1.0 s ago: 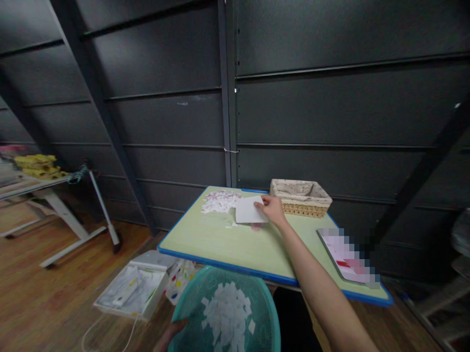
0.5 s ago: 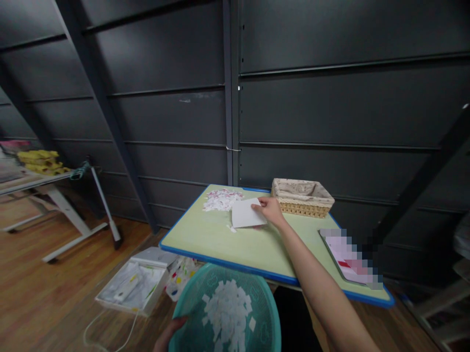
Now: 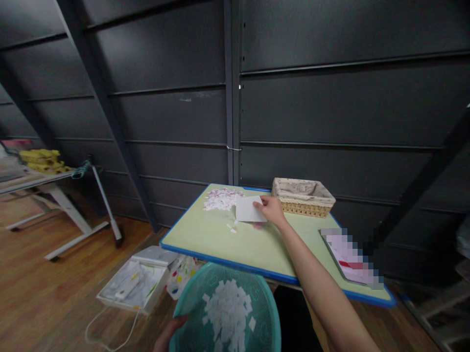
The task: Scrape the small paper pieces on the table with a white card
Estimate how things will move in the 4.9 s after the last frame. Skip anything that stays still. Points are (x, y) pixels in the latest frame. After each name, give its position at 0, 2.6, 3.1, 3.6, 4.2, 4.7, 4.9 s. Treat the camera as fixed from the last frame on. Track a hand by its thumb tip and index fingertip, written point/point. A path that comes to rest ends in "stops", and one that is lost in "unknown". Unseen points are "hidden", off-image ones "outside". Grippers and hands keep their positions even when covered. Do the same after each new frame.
white card: (249, 209) (243, 216) (237, 220) (242, 218) (238, 220) (230, 232) (227, 237)
teal plastic basin: (226, 315) hidden (224, 315) (221, 314) (221, 313) (217, 310) (217, 310)
small clump of white paper scraps: (233, 229) (227, 233) (223, 239) (223, 241) (223, 240) (214, 256) hidden
right hand: (255, 204)/(253, 204) (249, 210)/(248, 212) (242, 213)/(245, 216) (247, 211)/(249, 213) (244, 213)/(247, 215) (236, 223)/(238, 224) (235, 225)/(235, 224)

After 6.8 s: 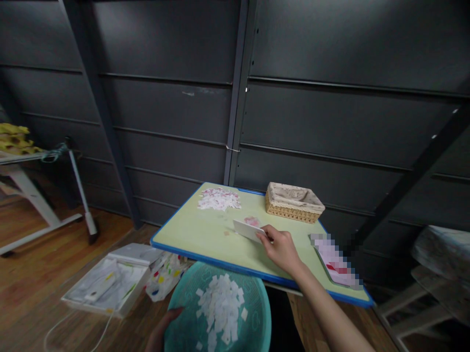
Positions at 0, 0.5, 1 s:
white card: (248, 232) (257, 235) (259, 245)
right hand: (260, 234)/(259, 238) (268, 236)/(268, 241) (271, 246)/(271, 252)

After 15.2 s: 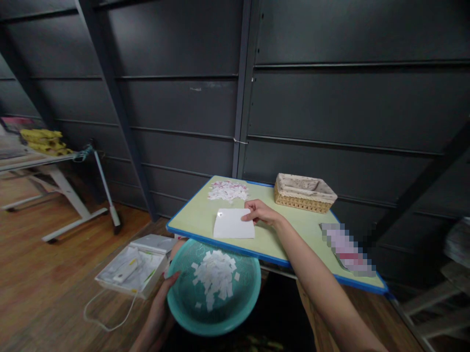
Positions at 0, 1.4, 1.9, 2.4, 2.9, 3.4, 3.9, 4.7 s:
white card: (234, 223) (240, 197) (243, 196) (242, 195) (241, 196) (231, 203) (237, 199) (235, 203)
left hand: (184, 276)/(188, 265) (188, 283)/(189, 278) (188, 282)/(190, 276) (187, 282)/(189, 277) (187, 282)/(189, 278) (186, 278)/(188, 274) (186, 276)/(185, 270) (180, 275)/(181, 265)
right hand: (243, 221)/(250, 215) (248, 197)/(247, 197) (251, 195)/(251, 195) (251, 194)/(250, 195) (249, 196)/(248, 197) (241, 199)/(241, 202) (245, 197)/(246, 202) (243, 200)/(244, 206)

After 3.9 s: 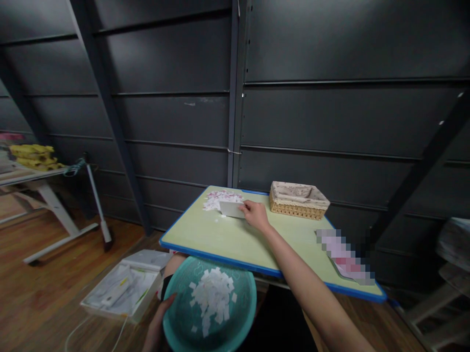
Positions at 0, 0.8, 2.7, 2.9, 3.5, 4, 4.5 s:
left hand: (181, 294)/(181, 287) (174, 294)/(176, 283) (174, 295)/(177, 282) (176, 295)/(179, 283) (176, 295)/(180, 284) (179, 292)/(177, 277) (177, 294)/(175, 284)

